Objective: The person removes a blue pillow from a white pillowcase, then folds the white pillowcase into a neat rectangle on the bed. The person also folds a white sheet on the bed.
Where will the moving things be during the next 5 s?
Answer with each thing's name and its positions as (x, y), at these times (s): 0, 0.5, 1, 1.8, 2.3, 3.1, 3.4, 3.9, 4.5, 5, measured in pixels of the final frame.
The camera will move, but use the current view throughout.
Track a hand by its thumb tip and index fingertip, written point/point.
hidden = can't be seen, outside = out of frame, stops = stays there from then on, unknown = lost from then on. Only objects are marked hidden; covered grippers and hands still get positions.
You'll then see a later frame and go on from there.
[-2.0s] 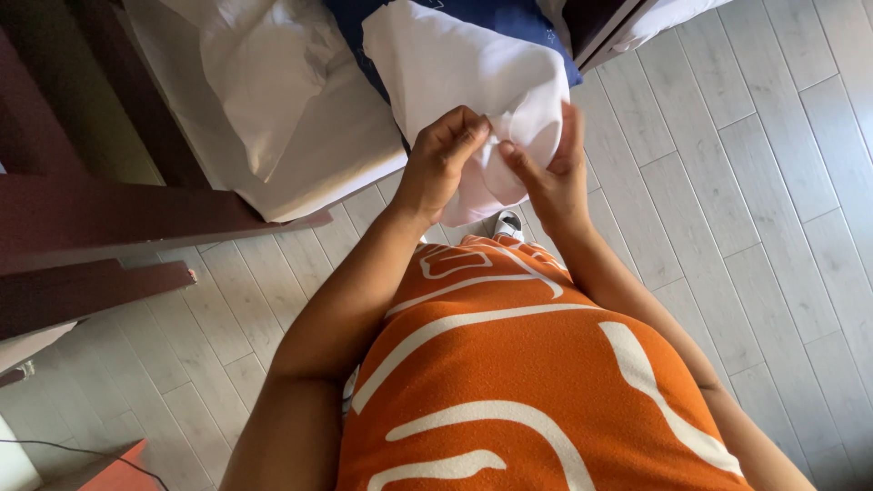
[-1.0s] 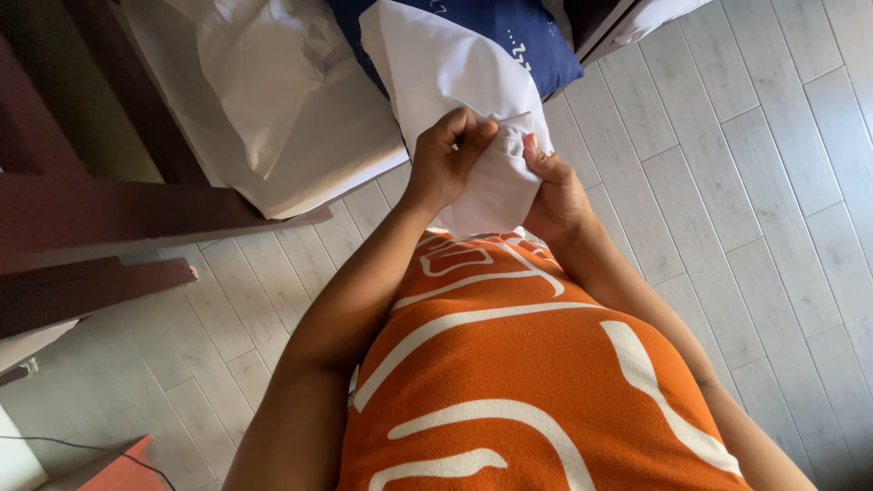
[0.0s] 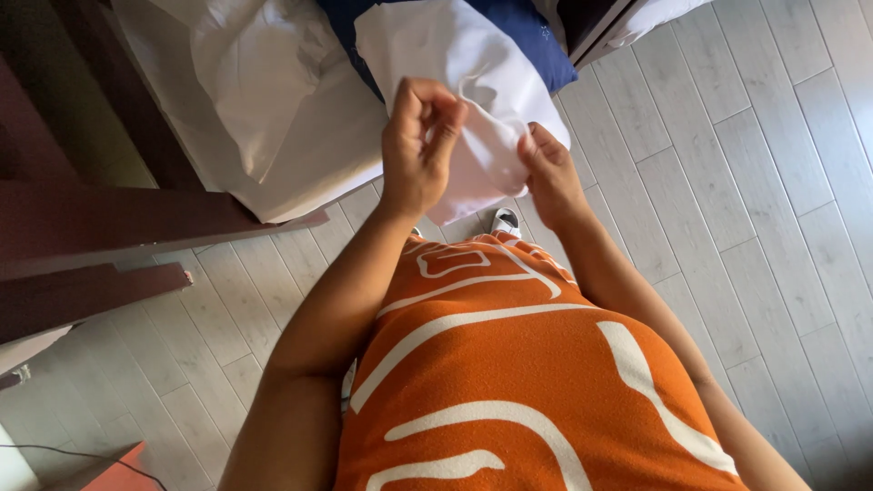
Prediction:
white pillowcase: (477, 106) (461, 107) (474, 108) (459, 107) (452, 107) (452, 110) (459, 106) (493, 127) (485, 128) (428, 105)
left hand: (465, 111)/(456, 107) (368, 61)/(367, 60) (474, 114)/(452, 112) (465, 128)/(458, 130) (499, 147)/(490, 139) (498, 134)/(488, 147) (484, 124)/(476, 137) (441, 96)/(437, 111) (342, 51)/(349, 54) (511, 114)/(508, 95)
right hand: (520, 145)/(505, 137) (555, 158)/(575, 132) (525, 131)/(519, 128) (491, 150)/(495, 132) (526, 126)/(526, 121) (532, 139)/(511, 108) (519, 140)/(528, 111) (613, 97)/(624, 97) (688, 124)/(699, 128) (501, 138)/(503, 132)

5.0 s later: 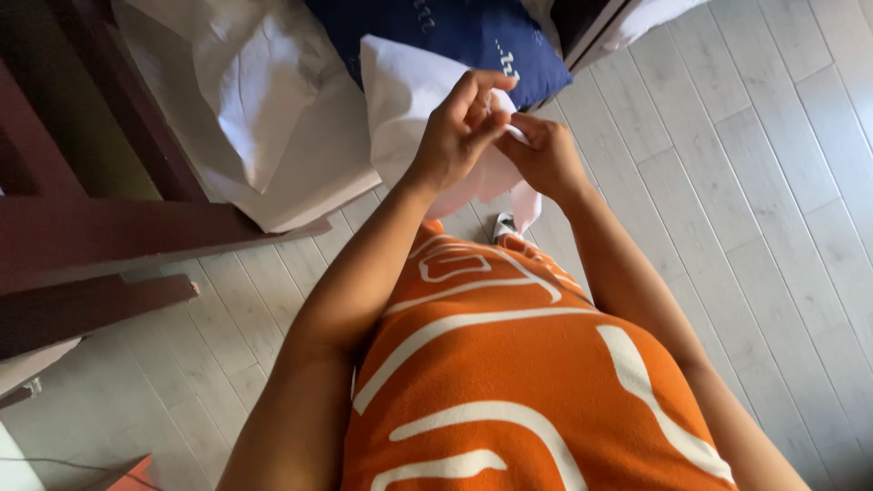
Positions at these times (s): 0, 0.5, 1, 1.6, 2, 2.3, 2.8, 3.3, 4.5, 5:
white pillowcase: (426, 109) (487, 140) (445, 103) (531, 134) (482, 178) (500, 161) (511, 136) (515, 135) (513, 149) (514, 158)
left hand: (507, 116)/(503, 98) (449, 166)/(438, 161) (507, 143)/(498, 135) (469, 135)/(440, 147) (519, 117)/(500, 135) (491, 123)/(469, 116) (500, 159)/(497, 169) (483, 144)/(485, 153) (520, 141)/(529, 117) (518, 128)/(525, 125)
right hand: (498, 140)/(500, 134) (592, 91)/(585, 95) (509, 149)/(516, 137) (633, 101)/(641, 99) (503, 170)/(513, 124) (546, 131)/(533, 119) (573, 125)/(543, 106) (574, 129)/(540, 111) (529, 130)/(530, 128) (535, 126)/(539, 140)

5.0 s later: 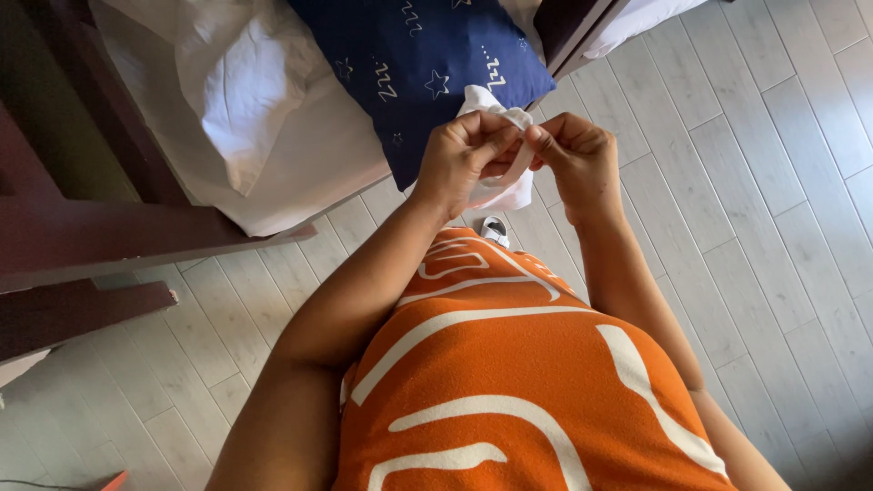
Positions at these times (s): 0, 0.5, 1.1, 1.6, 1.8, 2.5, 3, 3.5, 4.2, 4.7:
white pillowcase: (507, 161) (513, 163) (519, 157) (529, 150) (535, 150) (512, 183) (523, 193) (517, 170) (522, 193) (521, 191)
left hand: (512, 131)/(518, 129) (525, 128)/(526, 136) (496, 121)/(499, 129) (442, 124)/(445, 133) (443, 124)/(444, 133) (489, 164)/(475, 166) (482, 167)/(451, 169) (417, 121)/(433, 124) (505, 159)/(503, 157) (512, 157)/(512, 152)
right hand: (529, 129)/(532, 143) (549, 119)/(553, 138) (593, 102)/(591, 126) (686, 86)/(670, 112) (705, 94)/(690, 117) (556, 132)/(558, 142) (563, 146)/(566, 154) (563, 144)/(561, 148) (535, 160)/(530, 158) (532, 153)/(526, 152)

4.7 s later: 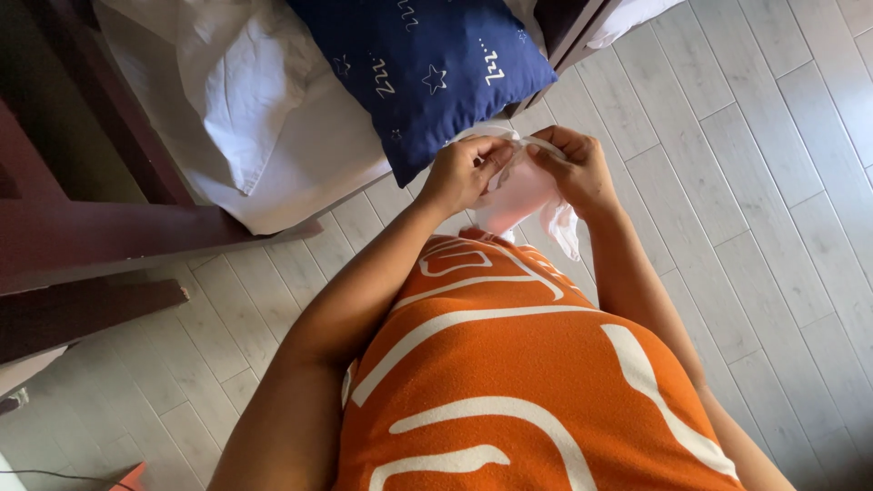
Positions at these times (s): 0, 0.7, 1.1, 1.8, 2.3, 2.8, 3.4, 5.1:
white pillowcase: (521, 188) (521, 184) (516, 180) (499, 147) (485, 124) (483, 193) (585, 153) (454, 18)
left hand: (511, 154)/(512, 148) (472, 134)/(458, 138) (408, 112)/(399, 114) (389, 71)/(395, 81) (313, 56)/(320, 61) (497, 129)/(491, 117) (448, 210)/(445, 195) unknown
right hand: (531, 149)/(526, 148) (537, 155)/(535, 156) (554, 157)/(552, 158) (572, 159)/(568, 136) (621, 135)/(642, 114) (497, 151)/(507, 136) (714, 57)/(719, 45) (596, 41)/(590, 38)

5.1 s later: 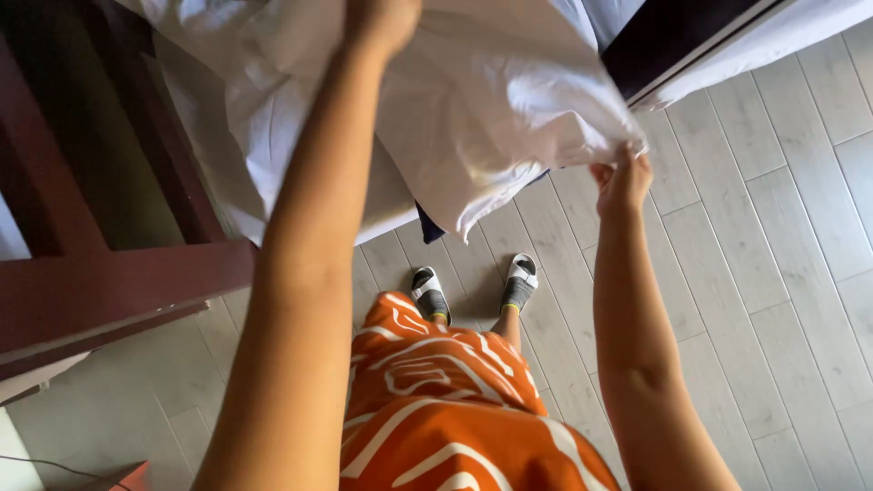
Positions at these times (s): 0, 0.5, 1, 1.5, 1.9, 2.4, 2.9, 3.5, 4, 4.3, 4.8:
white pillowcase: (491, 102) (483, 81) (536, 76) (453, 155) (468, 161) (475, 162) (473, 168) (453, 165) (438, 140) (434, 146) (452, 144)
blue patterned pillow: (428, 226) (451, 187) (481, 160) (298, 205) (293, 125) stops
right hand: (631, 139)/(625, 133) (616, 137)/(594, 146) (604, 85)/(576, 77) (579, 115)/(587, 108) (605, 123)/(611, 131) (648, 109)/(639, 96) (622, 97)/(619, 115) (654, 152)/(652, 155) (531, 156)/(529, 124) (501, 145)/(514, 117) (518, 135)/(523, 117)

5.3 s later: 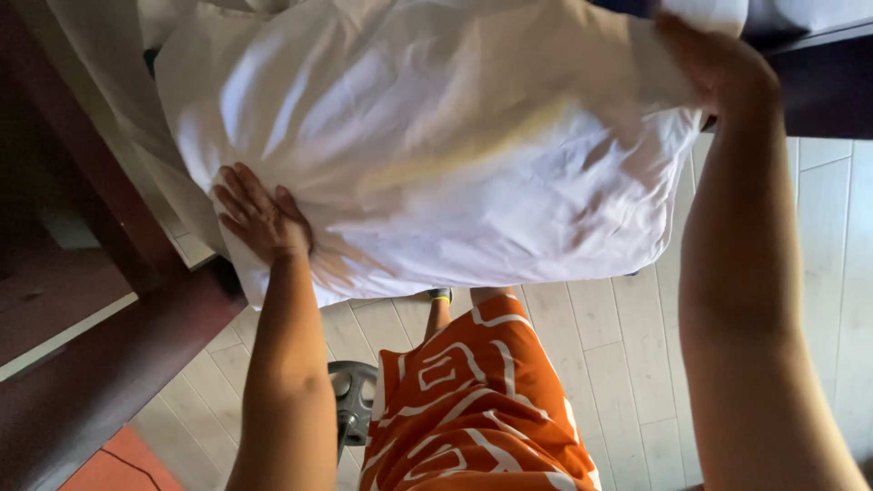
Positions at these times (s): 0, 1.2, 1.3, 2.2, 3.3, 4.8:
white pillowcase: (450, 150) (472, 161) (469, 161) (462, 165) (464, 168) (492, 189)
left hand: (280, 190)/(238, 167) (409, 100)/(388, 62) (330, 114)/(304, 87) (384, 89)/(353, 58) (218, 126)/(199, 122) (309, 231)/(279, 212)
right hand: (677, 21)/(669, 52) (601, 92)/(635, 48) (600, 92)/(634, 49) (607, 94)/(644, 54) (620, 90)/(659, 51) (563, 159)/(595, 114)

